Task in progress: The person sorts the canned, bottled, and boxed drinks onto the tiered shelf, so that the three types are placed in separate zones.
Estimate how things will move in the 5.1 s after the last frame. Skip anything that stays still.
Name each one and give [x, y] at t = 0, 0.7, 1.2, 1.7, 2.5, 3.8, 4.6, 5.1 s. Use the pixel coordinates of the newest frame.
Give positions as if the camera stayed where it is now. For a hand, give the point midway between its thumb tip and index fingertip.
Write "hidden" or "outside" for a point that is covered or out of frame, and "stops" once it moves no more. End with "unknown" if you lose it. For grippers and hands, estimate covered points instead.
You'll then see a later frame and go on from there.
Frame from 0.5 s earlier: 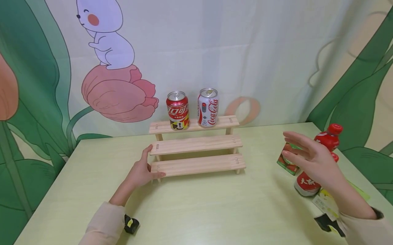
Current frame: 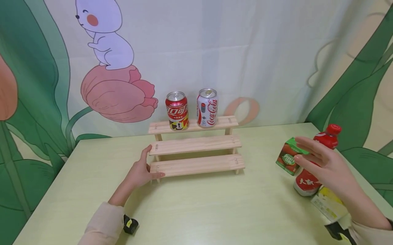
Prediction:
red plastic drink bottle: [308, 180] [308, 180] [308, 180] [308, 180] [314, 175] [310, 176] [300, 174] [292, 171]
right hand: [287, 146] [301, 149] [315, 149] [322, 150] [312, 151] [310, 149] [301, 146] [294, 144]

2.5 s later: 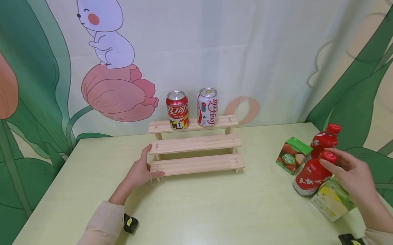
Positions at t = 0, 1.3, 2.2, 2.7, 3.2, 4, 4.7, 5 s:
red plastic drink bottle: [314, 174] [310, 174] [300, 172] [292, 169] [284, 167] [264, 164] [253, 161] [248, 159]
right hand: [312, 151] [310, 148] [301, 146] [294, 143] [285, 141] [265, 138] [254, 136] [249, 134]

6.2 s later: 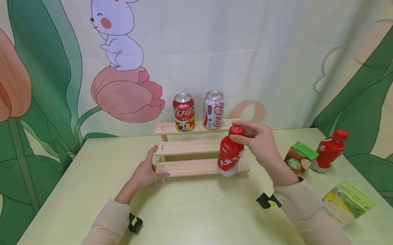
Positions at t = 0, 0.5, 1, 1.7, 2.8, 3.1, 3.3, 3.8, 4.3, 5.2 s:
red plastic drink bottle: [230, 152] [221, 150] [213, 146] [203, 142] [186, 134] [183, 133] stops
right hand: [229, 128] [219, 126] [211, 123] [200, 119] [182, 112] [179, 111] [180, 112] [183, 120] [184, 121] [200, 136]

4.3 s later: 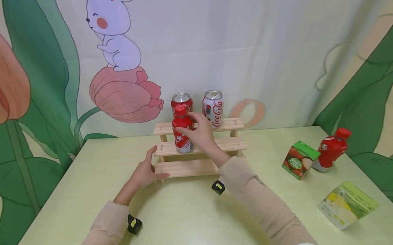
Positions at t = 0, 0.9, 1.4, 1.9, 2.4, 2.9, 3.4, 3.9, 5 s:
right hand: [183, 121] [198, 136] [214, 137] [229, 136] [236, 136] [247, 133] [258, 127] [274, 121] [308, 110]

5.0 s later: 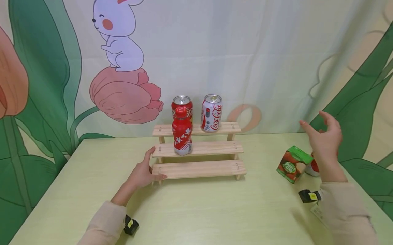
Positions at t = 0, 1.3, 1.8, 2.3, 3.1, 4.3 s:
red plastic drink bottle: [314, 166] [314, 166] [314, 166] [322, 156] [317, 154] [307, 155]
right hand: [302, 115] [313, 116] unknown

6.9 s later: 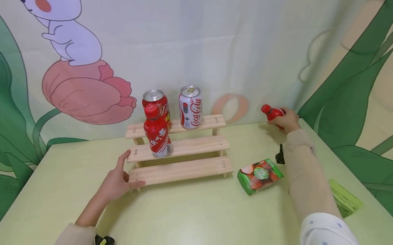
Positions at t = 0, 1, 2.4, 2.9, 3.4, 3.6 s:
red plastic drink bottle: [274, 116] [287, 112] [275, 114] [259, 118] [241, 123] [234, 124]
right hand: [267, 117] [277, 105] [267, 106] [252, 111] [236, 115] [230, 117]

